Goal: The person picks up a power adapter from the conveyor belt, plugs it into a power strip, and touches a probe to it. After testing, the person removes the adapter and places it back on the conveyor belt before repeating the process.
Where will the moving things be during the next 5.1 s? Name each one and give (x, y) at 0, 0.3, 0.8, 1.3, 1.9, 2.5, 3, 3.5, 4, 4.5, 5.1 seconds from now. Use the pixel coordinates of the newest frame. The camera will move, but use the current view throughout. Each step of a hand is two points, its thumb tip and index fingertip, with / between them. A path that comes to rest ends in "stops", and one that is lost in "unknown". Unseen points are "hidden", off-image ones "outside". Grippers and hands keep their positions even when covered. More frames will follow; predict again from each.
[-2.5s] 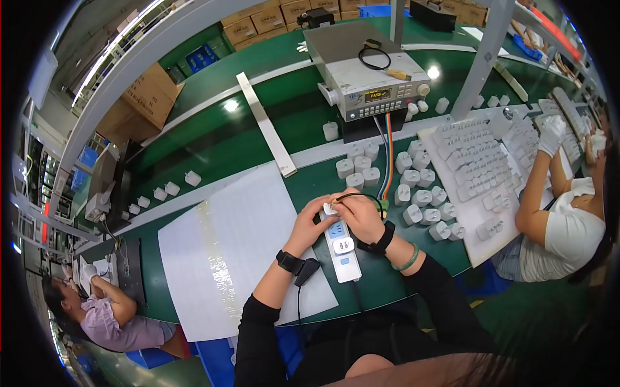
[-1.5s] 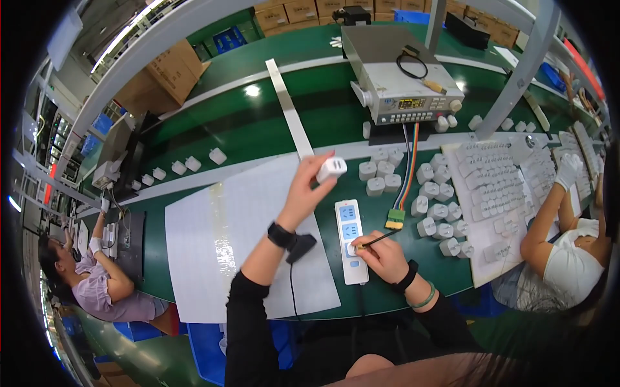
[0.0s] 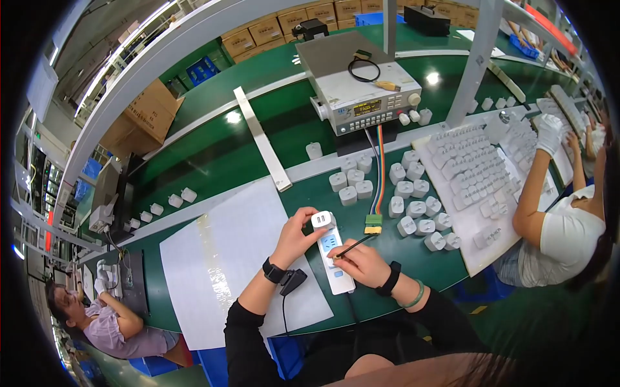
black test probe cable with yellow plug: (338, 255) (337, 255) (359, 238) (328, 215) (332, 220) (330, 216) (324, 216) (339, 207) (338, 255) stops
white USB power adapter: (332, 260) (332, 260) (334, 259) (309, 239) (302, 144) stops
white USB power adapter: (322, 221) (322, 221) (321, 221) (321, 221) (321, 221) (321, 221) (321, 221) (324, 221) (306, 213) (296, 151) (312, 148)
white USB power adapter: (189, 194) (189, 194) (189, 194) (189, 194) (189, 194) (263, 201) (335, 259) stops
white USB power adapter: (175, 200) (175, 200) (175, 200) (175, 200) (175, 200) (175, 200) (175, 200) (175, 200) (175, 200) (175, 200) (234, 169)
left hand: (324, 230)/(315, 213) (322, 231)/(317, 212) (336, 269)/(340, 248) (320, 252)/(315, 229) (278, 154)/(278, 138) (262, 214)/(261, 196) (333, 269)/(337, 251) (329, 234)/(327, 216) (317, 224)/(315, 205) (304, 158)/(301, 144) (239, 180)/(235, 172)
right hand: (337, 262)/(332, 256) (335, 263)/(330, 255) (350, 243)/(344, 236) (331, 219)/(328, 214) (334, 224)/(328, 218) (331, 221)/(326, 216) (327, 221)/(324, 218) (336, 217)/(330, 211) (339, 261)/(335, 255) stops

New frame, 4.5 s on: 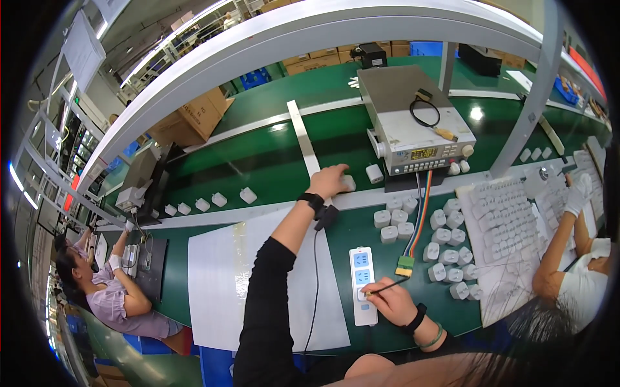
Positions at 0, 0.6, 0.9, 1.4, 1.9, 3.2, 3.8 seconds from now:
black test probe cable with yellow plug: (368, 293) (366, 292) (365, 289) (366, 285) (373, 249) (363, 255) (360, 250)
white USB power adapter: (347, 183) (366, 186) (366, 186) (366, 186) (366, 186) hidden hidden
white USB power adapter: (362, 295) (362, 295) (362, 295) (362, 295) (366, 291) (363, 180) (363, 180)
white USB power adapter: (248, 195) (281, 191) (355, 249) (359, 256) stops
white USB power adapter: (219, 199) (219, 199) (219, 199) (219, 199) (219, 199) (248, 193) (359, 286)
left hand: (347, 186)/(346, 171) (281, 197)/(277, 188) (354, 257)/(349, 238) (355, 272)/(350, 250) (364, 299)/(372, 279) (241, 196)/(241, 192) (360, 296)/(355, 277)
right hand: (370, 297)/(366, 290) (368, 296)/(363, 289) (366, 295)/(361, 287) (367, 294)/(364, 284) (371, 256)/(368, 250) (364, 259)/(360, 252) (363, 255)/(359, 247)

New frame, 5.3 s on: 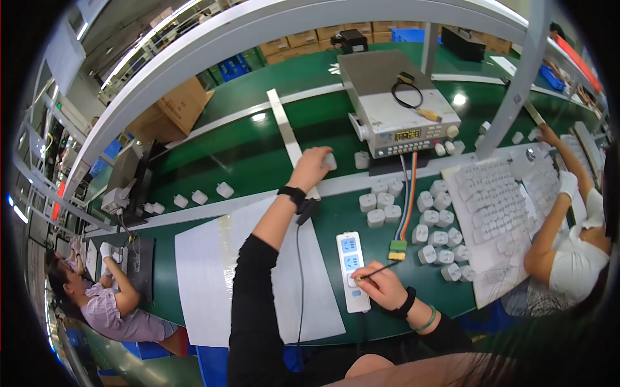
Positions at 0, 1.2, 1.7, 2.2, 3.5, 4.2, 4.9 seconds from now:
black test probe cable with yellow plug: (358, 279) (364, 271) (364, 272) (369, 271) (359, 274) stops
white USB power adapter: (329, 162) (362, 168) (362, 168) (362, 168) hidden hidden hidden
white USB power adapter: (225, 190) (357, 236) stops
left hand: (329, 164)/(331, 148) (354, 244)/(349, 224) (358, 283)/(360, 261) (362, 286)/(365, 268) (354, 284)/(356, 266) stops
right hand: (361, 284)/(356, 277) (365, 278)/(360, 270) (365, 277)/(361, 269) (369, 279)/(368, 273) (358, 280)/(357, 272) stops

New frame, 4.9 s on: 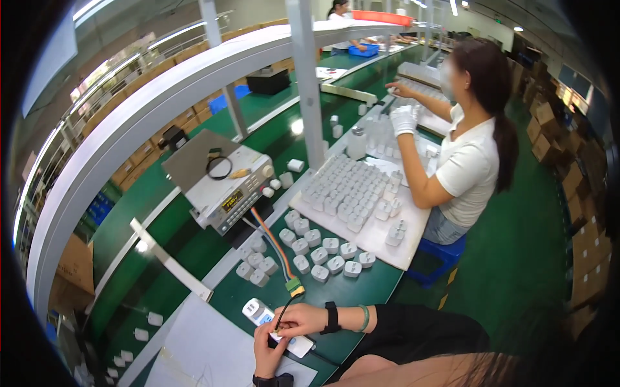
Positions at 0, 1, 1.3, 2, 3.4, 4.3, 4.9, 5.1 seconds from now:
black test probe cable with yellow plug: (278, 328) (256, 296) (258, 295) (245, 306) (247, 302) (252, 301) (254, 301) (257, 287)
white USB power adapter: (276, 335) (279, 330) (279, 328) (200, 268) (205, 252) stops
white USB power adapter: (155, 318) (155, 318) (155, 318) (155, 318) (203, 349) (279, 330) stops
left hand: (289, 338)/(276, 325) (297, 334)/(288, 318) (298, 334)/(288, 317) (199, 281)/(189, 264) (216, 350)/(202, 335) (292, 330)/(279, 319) (269, 313)/(253, 297) (268, 312)/(255, 297)
right hand: (282, 335)/(276, 329) (260, 300)/(257, 299) (261, 299)/(257, 299) (249, 308)/(248, 305) (253, 307)/(249, 301) (256, 304)/(251, 299) (258, 304)/(253, 300) (257, 293)/(251, 292)

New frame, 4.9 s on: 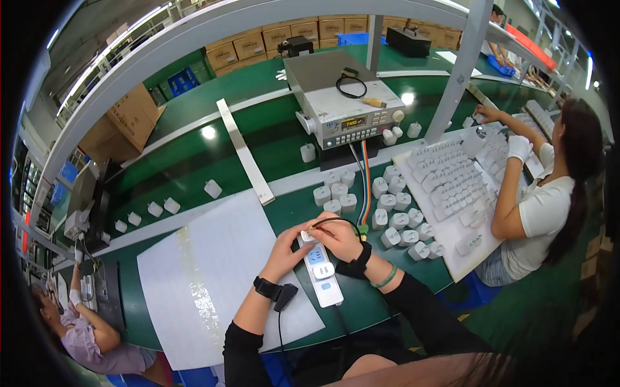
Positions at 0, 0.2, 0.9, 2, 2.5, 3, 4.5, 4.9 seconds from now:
black test probe cable with yellow plug: (311, 228) (327, 216) (325, 263) (304, 269) (320, 264) (323, 267) (297, 231) (288, 233)
white USB power adapter: (308, 236) (311, 232) (289, 214) (311, 155) (311, 155) (311, 155) hidden hidden
white USB power adapter: (212, 189) (212, 189) (212, 189) (217, 174) (305, 221) (318, 232) stops
left hand: (313, 247)/(308, 225) (313, 245)/(309, 225) (297, 226)/(292, 201) (214, 182)/(212, 172) (306, 234)/(297, 217) (309, 242)/(299, 226) (251, 167)/(253, 149) (194, 196)/(194, 191)
right hand: (314, 233)/(310, 227) (324, 222)/(318, 217) (326, 268)/(321, 263) (309, 278)/(303, 270) (322, 272)/(314, 264) (324, 274)/(317, 265) (302, 237)/(298, 231) (293, 237)/(291, 235)

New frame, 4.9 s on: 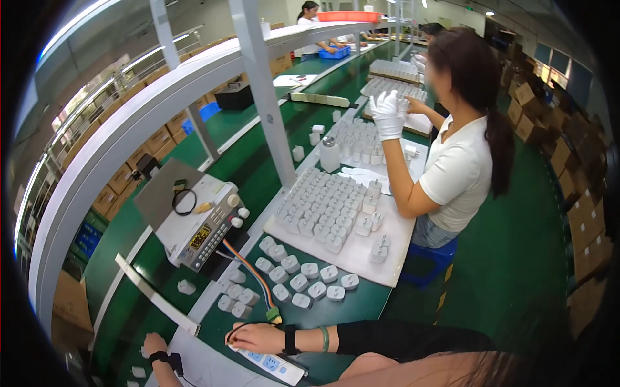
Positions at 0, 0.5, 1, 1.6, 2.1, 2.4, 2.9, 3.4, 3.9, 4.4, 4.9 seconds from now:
black test probe cable with yellow plug: (230, 344) (238, 326) (235, 335) (238, 334) (272, 344) (276, 351) (280, 355) (277, 355) (273, 357) (267, 356) (268, 357)
white USB power adapter: (234, 346) (234, 346) (234, 346) (234, 346) (239, 336) (241, 336) (193, 289) (202, 274) stops
white USB power adapter: (145, 350) (235, 357) (264, 357) (269, 360) stops
white USB power adapter: (139, 372) (139, 372) (139, 372) (139, 372) (139, 372) (139, 372) (139, 372) (153, 317) (233, 339) (241, 335) (243, 334)
left hand: (158, 343)/(155, 338) (248, 358)/(230, 346) (275, 361)/(255, 349) (243, 342)/(222, 328) (257, 337)/(247, 324) (258, 337)/(246, 323) (193, 289)/(189, 277) (161, 325)/(159, 323) (251, 339)/(238, 327) (252, 340)/(239, 330) (245, 346)/(229, 333)
right hand: (235, 346)/(235, 344) (243, 330)/(239, 325) (241, 337)/(235, 332) (245, 340)/(240, 335) (272, 347)/(267, 347) (279, 353)/(272, 353) (281, 359)/(274, 357) (281, 361)/(274, 358) (278, 360)/(272, 354) (272, 361)/(270, 357) (273, 361)/(270, 358)

